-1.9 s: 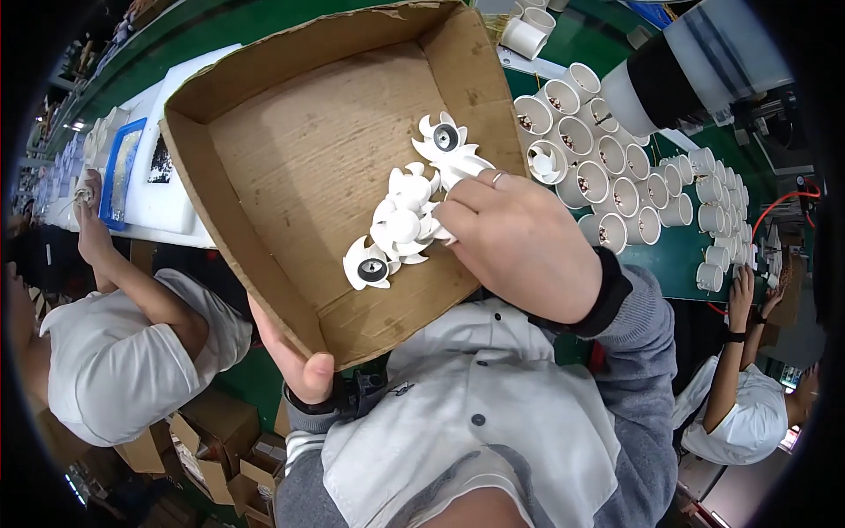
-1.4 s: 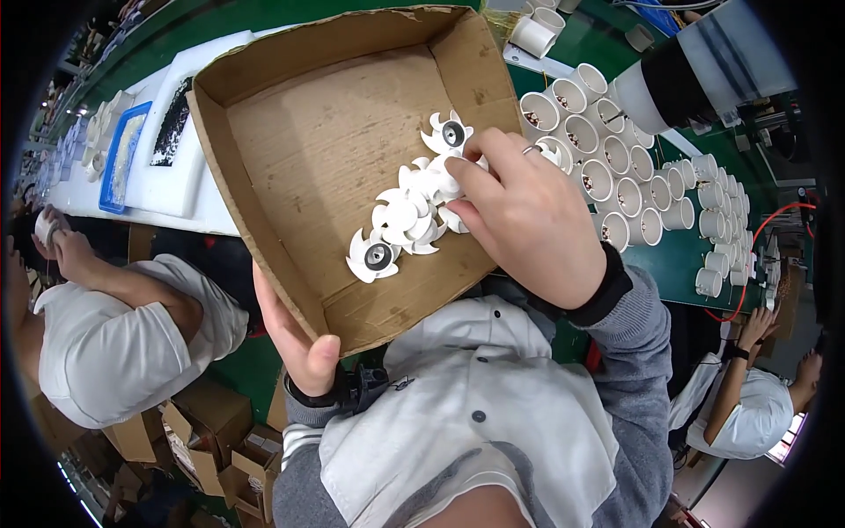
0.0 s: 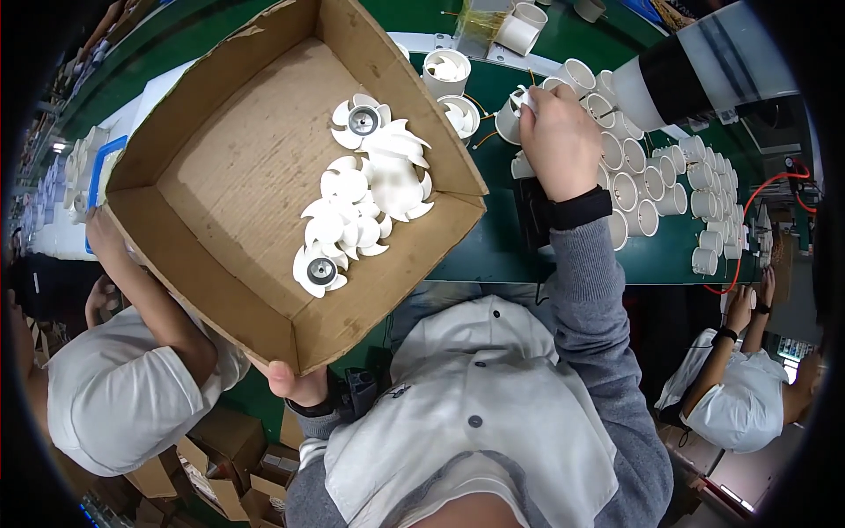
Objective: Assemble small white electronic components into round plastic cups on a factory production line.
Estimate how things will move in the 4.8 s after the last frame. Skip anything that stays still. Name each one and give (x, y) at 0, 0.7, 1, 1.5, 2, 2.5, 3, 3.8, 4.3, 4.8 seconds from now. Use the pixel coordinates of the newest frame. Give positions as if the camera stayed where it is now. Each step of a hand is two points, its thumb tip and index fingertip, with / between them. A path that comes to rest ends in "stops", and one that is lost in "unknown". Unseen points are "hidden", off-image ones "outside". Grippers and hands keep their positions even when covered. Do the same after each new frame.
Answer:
shallow cardboard box: (291, 185) (298, 180) (301, 178) (304, 185) (352, 196) (331, 189) (318, 183) (270, 187) (284, 183) (292, 184)
white plastic fan rotor: (395, 148) (395, 148) (395, 148) (431, 160) (475, 207) (465, 189) (619, 259) (561, 92) (545, 85) (542, 88)
right hand: (525, 109)/(533, 99) (512, 124)/(521, 111) (516, 137)/(519, 119) (447, 226)/(425, 195) (502, 227)/(490, 213) (475, 233)/(476, 209) (599, 275)/(603, 227) (566, 109)/(552, 84) (545, 105)/(545, 76) (544, 98)/(533, 77)

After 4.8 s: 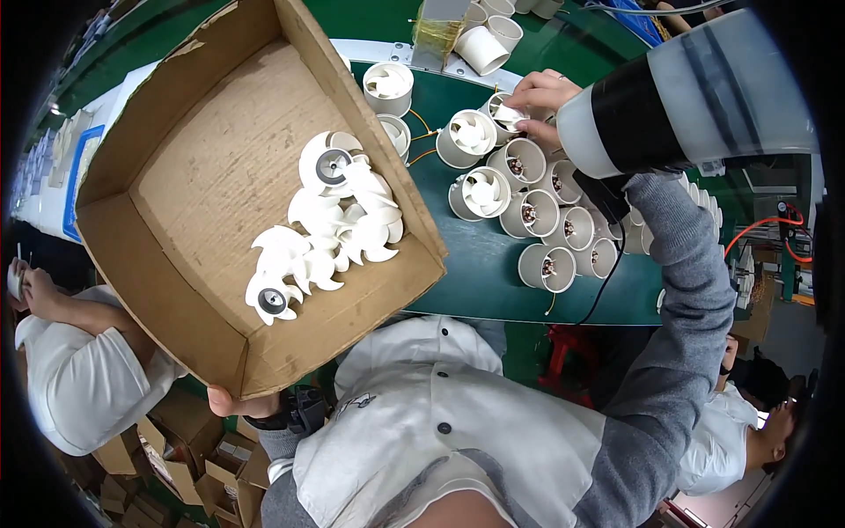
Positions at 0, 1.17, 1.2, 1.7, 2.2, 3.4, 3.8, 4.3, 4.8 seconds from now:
shallow cardboard box: (253, 198) (252, 199) (252, 199) (268, 205) (285, 211) (272, 214) (273, 207) (218, 191) (229, 195)
white plastic fan rotor: (511, 116) (509, 112) (508, 112) (507, 104) (478, 92) stops
white plastic fan rotor: hidden hidden hidden hidden hidden (358, 194) (368, 216) (543, 161) (497, 141)
right hand: (517, 123)/(508, 101) (516, 119)/(506, 98) (515, 119)/(505, 98) (518, 123)/(503, 107) (635, 157)/(631, 134) (388, 227)/(366, 195) (397, 228)/(380, 195) (551, 178)/(554, 150) (498, 150)/(494, 128)

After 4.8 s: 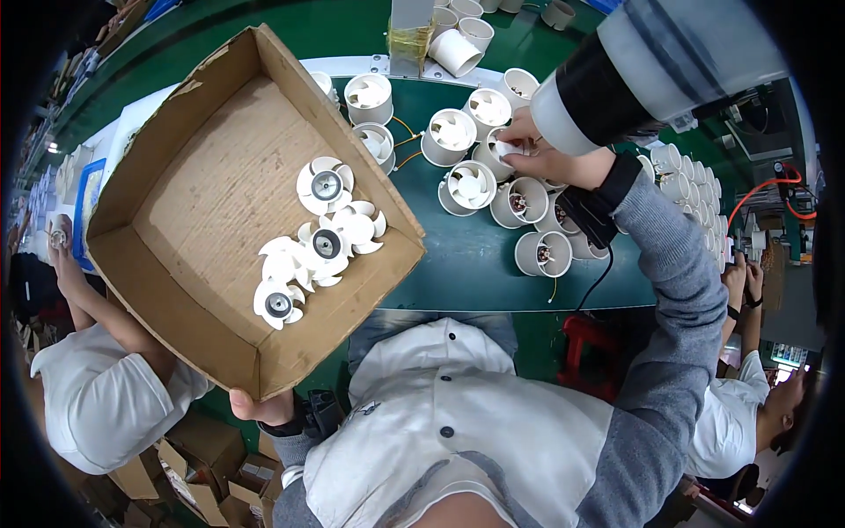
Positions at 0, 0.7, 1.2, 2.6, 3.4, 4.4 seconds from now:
shallow cardboard box: (251, 214) (268, 211) (308, 231) (271, 211) (307, 229) (312, 229)
white plastic fan rotor: (506, 147) (500, 143) hidden (486, 132) stops
white plastic fan rotor: (326, 244) (326, 244) (382, 278) (526, 199) (512, 196) (512, 196)
white plastic fan rotor: (325, 185) (325, 185) (325, 185) (325, 185) (325, 185) (435, 262)
left hand: (226, 405)/(221, 339) (229, 400)/(229, 331) (273, 401)/(235, 314) (230, 388)/(225, 323) (276, 407)/(221, 317) (295, 403)/(220, 307)
right hand: (508, 154)/(502, 133) (529, 153)/(518, 135) (419, 296)/(375, 280) (534, 207)/(526, 184) (454, 290)/(430, 257) (466, 292)/(463, 278)

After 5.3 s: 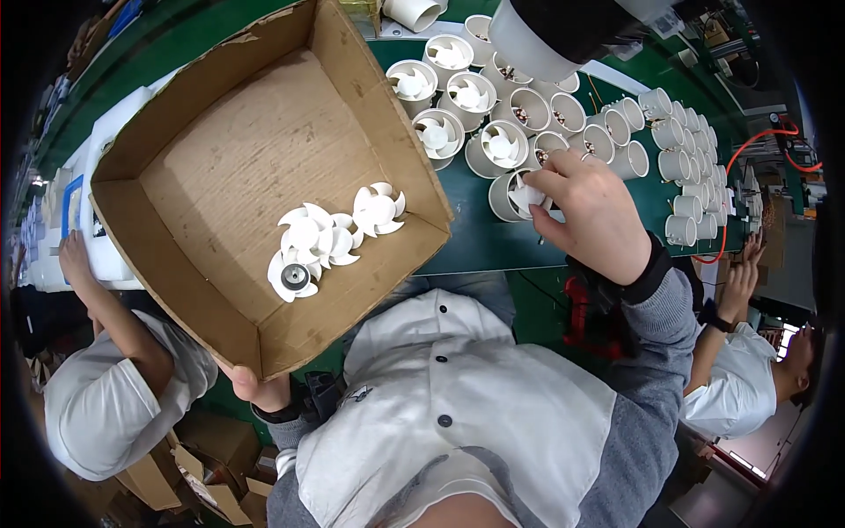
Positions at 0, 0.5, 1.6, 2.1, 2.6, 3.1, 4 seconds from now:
shallow cardboard box: (267, 191) hidden (295, 187) (279, 186) (294, 172) (275, 183) (292, 188)
white plastic fan rotor: (379, 210) (379, 210) (379, 210) (380, 214) (397, 229) (540, 35) (480, 19)
right hand: (546, 208)/(537, 181) (540, 204)/(528, 180) (531, 195)/(529, 181) (407, 232)/(409, 227) (441, 246)/(421, 222) (579, 46)/(577, 29) (611, 69)/(604, 57)

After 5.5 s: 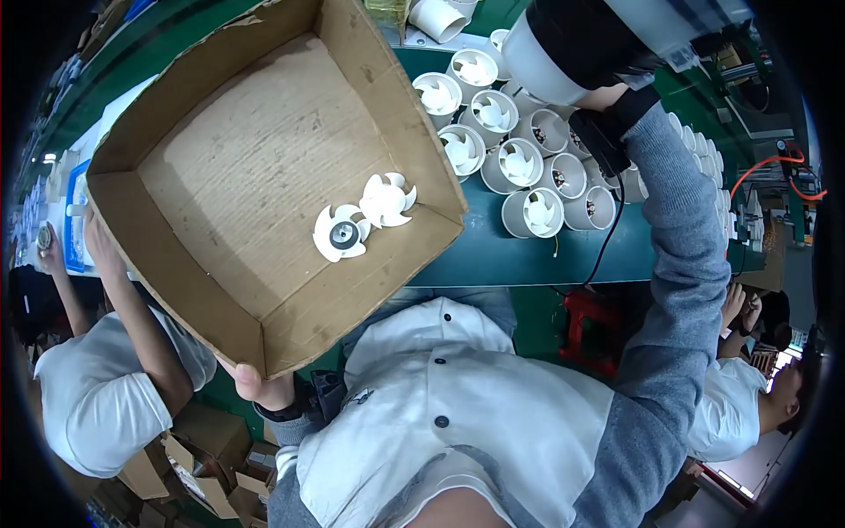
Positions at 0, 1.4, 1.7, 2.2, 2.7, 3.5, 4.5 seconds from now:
shallow cardboard box: (271, 185) (281, 179) (283, 188) (291, 208) (298, 182) (277, 181) (299, 194)
white plastic fan rotor: (387, 199) (387, 199) (387, 199) (387, 249) (411, 244) (529, 113) (528, 112)
white plastic fan rotor: (342, 234) (342, 234) (342, 234) (342, 234) (342, 234) (342, 234) (405, 242)
left hand: (221, 370)/(214, 305) (230, 374)/(224, 302) (234, 377)/(222, 305) (270, 404)/(213, 298) (255, 381)/(213, 288) (233, 379)/(220, 308) (272, 389)/(209, 296)
right hand: (534, 92)/(539, 76) (527, 92)/(528, 77) (569, 70)/(564, 57) (420, 267)/(421, 256) (459, 269)/(436, 249) (539, 123)/(529, 105) (431, 266)/(435, 259)

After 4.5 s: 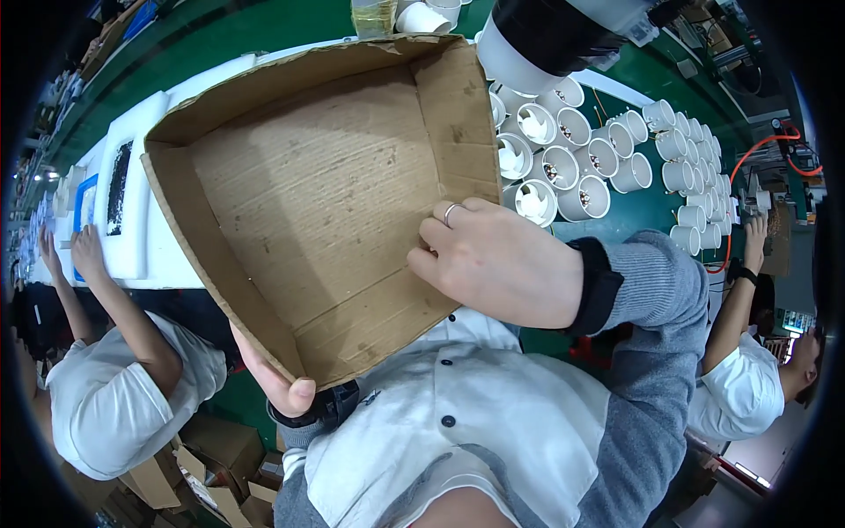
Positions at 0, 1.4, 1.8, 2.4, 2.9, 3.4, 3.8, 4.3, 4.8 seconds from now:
shallow cardboard box: (327, 205) (298, 180) (301, 180) (208, 46) outside outside outside outside outside
white plastic fan rotor: (430, 247) (569, 164) (553, 165) (549, 175) stops
left hand: (300, 387)/(235, 301) (245, 357)/(235, 300) (251, 359)/(242, 300) (142, 103)/(192, 90) outside outside outside outside (311, 290)/(279, 297)
right hand: (453, 270)/(457, 263) (588, 179)/(583, 155) (560, 172)/(557, 160) (550, 321)/(544, 309) (535, 291)/(532, 286) (541, 294)/(539, 289) (542, 294)/(540, 289) (539, 295)/(535, 287) (533, 293)/(528, 283)

